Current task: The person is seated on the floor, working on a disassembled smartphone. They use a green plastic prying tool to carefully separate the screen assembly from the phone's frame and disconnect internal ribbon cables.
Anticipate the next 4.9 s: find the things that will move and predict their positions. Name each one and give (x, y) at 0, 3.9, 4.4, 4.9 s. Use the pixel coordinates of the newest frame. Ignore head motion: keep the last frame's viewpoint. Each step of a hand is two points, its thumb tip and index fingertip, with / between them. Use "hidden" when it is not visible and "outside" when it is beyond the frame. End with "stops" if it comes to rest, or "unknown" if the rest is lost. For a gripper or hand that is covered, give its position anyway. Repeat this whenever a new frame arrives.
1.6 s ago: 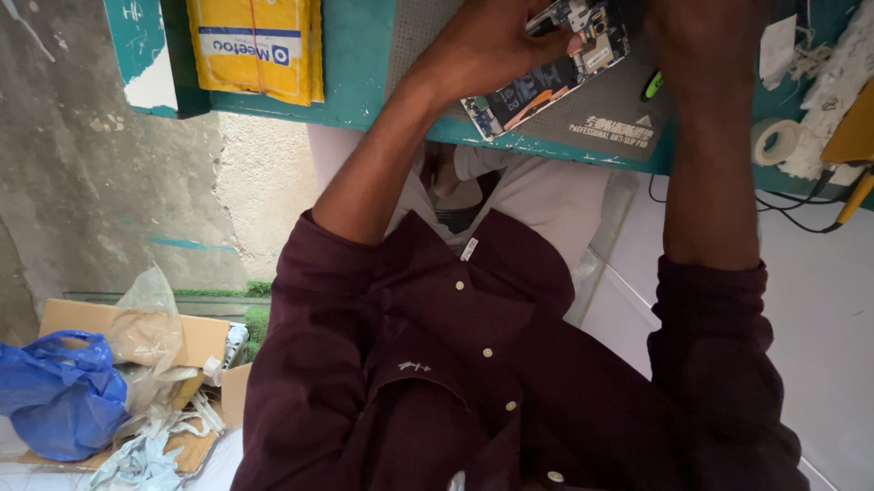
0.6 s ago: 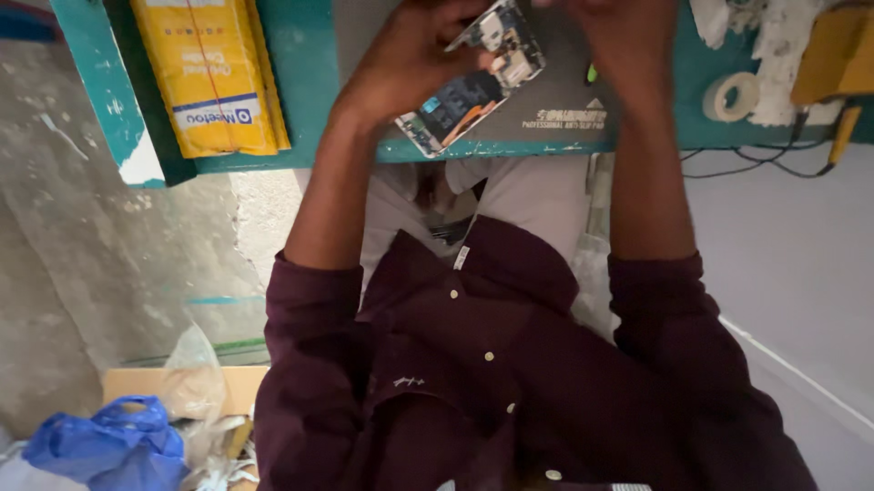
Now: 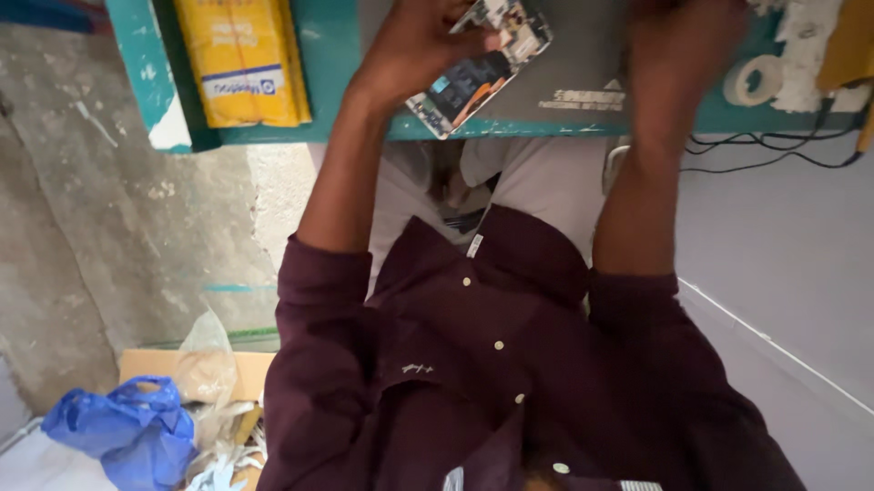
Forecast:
opened smartphone with exposed battery: (478, 65) (477, 82) (470, 87) (488, 66)
left hand: (498, 42)/(497, 9) (501, 68)/(504, 20) (498, 90)/(519, 19) unknown
right hand: outside (514, 16)/(526, 15) (536, 69)/(562, 44) (556, 101)/(571, 113)

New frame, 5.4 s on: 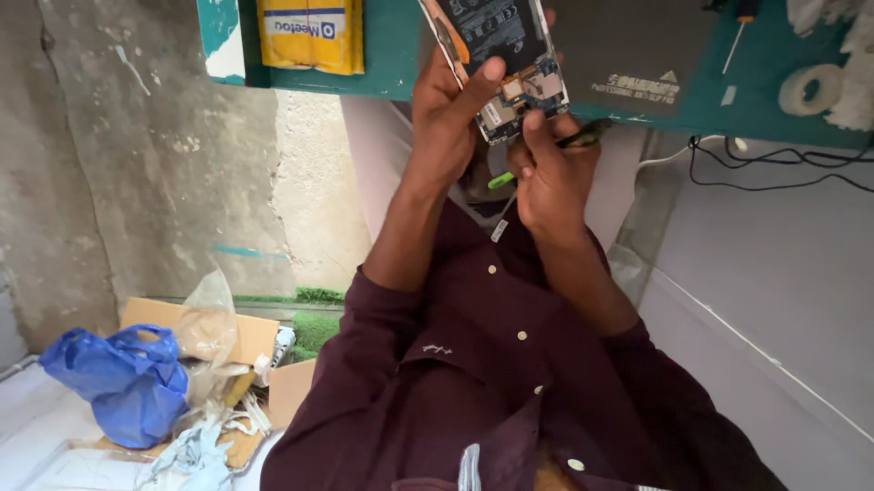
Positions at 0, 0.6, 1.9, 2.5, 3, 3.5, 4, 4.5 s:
opened smartphone with exposed battery: (500, 48) (496, 49) outside outside outside outside stops
green and black prying tool: (546, 154) (610, 97) (646, 17) (631, 19) (636, 21) (639, 18) stops
left hand: (494, 66)/(501, 21) (513, 83)/(504, 27) (513, 25)/outside (515, 20)/outside (517, 20)/outside stops
right hand: (535, 116)/(545, 133) (564, 77)/(566, 64) (559, 6)/outside (552, 8)/outside (551, 11)/outside stops

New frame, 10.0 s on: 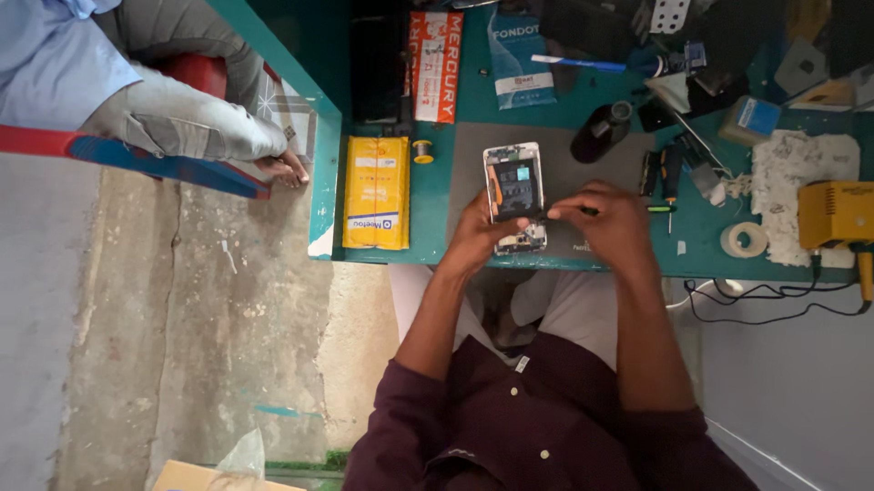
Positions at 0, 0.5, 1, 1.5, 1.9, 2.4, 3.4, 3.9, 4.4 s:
green and black prying tool: (606, 211) (606, 212) (603, 212) (603, 209) (594, 222) (593, 224) (595, 219) stops

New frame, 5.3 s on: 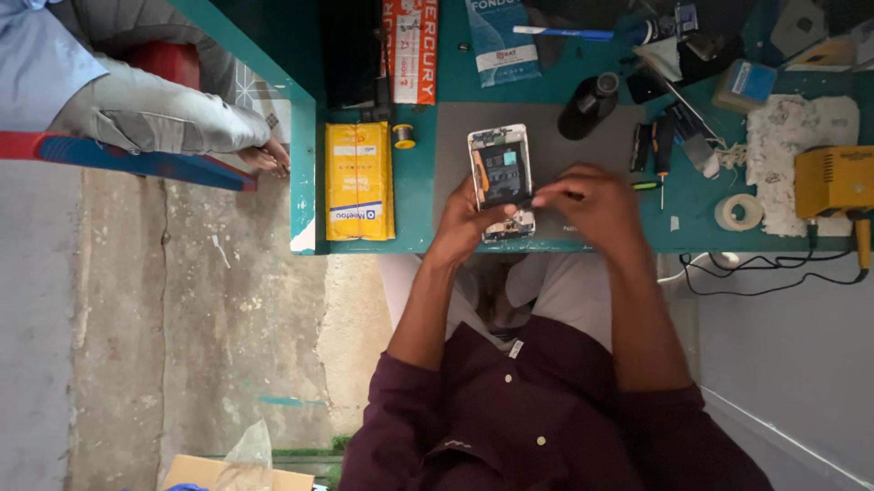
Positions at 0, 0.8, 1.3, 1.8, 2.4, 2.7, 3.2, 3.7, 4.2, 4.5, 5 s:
green and black prying tool: (593, 194) (596, 197) (601, 198) (588, 204) (601, 195) (595, 187) (585, 173) stops
left hand: (513, 210)/(508, 172) (515, 213)/(509, 176) (510, 210)/(499, 175) (517, 210)/(507, 178) (516, 210)/(505, 182) (514, 205)/(502, 185) (515, 202)/(505, 194) (515, 201)/(510, 201) (505, 196)/(507, 203) stops
right hand: (535, 199)/(539, 190) (540, 200)/(542, 195) (555, 191)/(564, 188) (542, 205)/(550, 199) (570, 189)/(567, 180) (566, 178)/(567, 172) (537, 206)/(536, 193) stops

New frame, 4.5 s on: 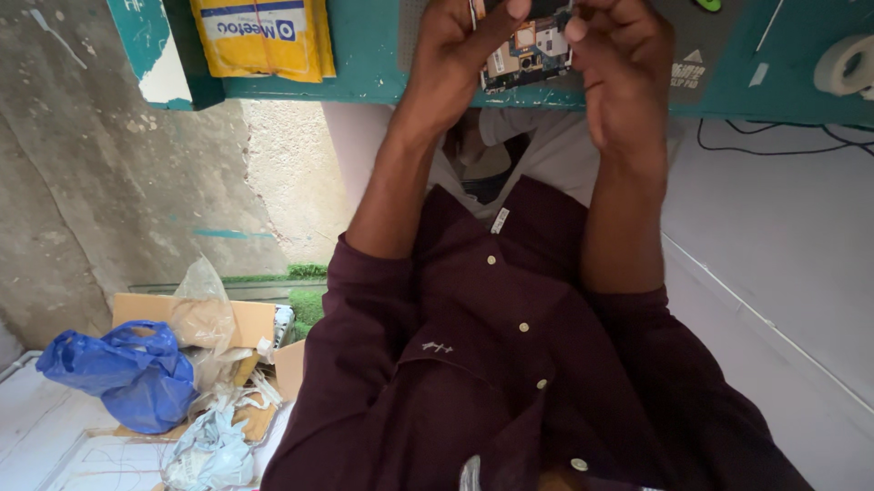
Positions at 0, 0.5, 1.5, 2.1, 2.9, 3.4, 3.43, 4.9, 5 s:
opened smartphone with exposed battery: (520, 11) (520, 15) (519, 19) (522, 15) (556, 26) (548, 6) stops
left hand: (517, 7)/(520, 33) (516, 8)/(527, 28) (514, 10)/(522, 24) (503, 3)/(519, 16) (510, 30)/outside outside outside (535, 9)/outside (535, 10)/outside
right hand: (573, 28)/(574, 4) (567, 25)/(574, 5) (575, 22)/(576, 17) (570, 15)/(576, 4) outside outside outside outside outside

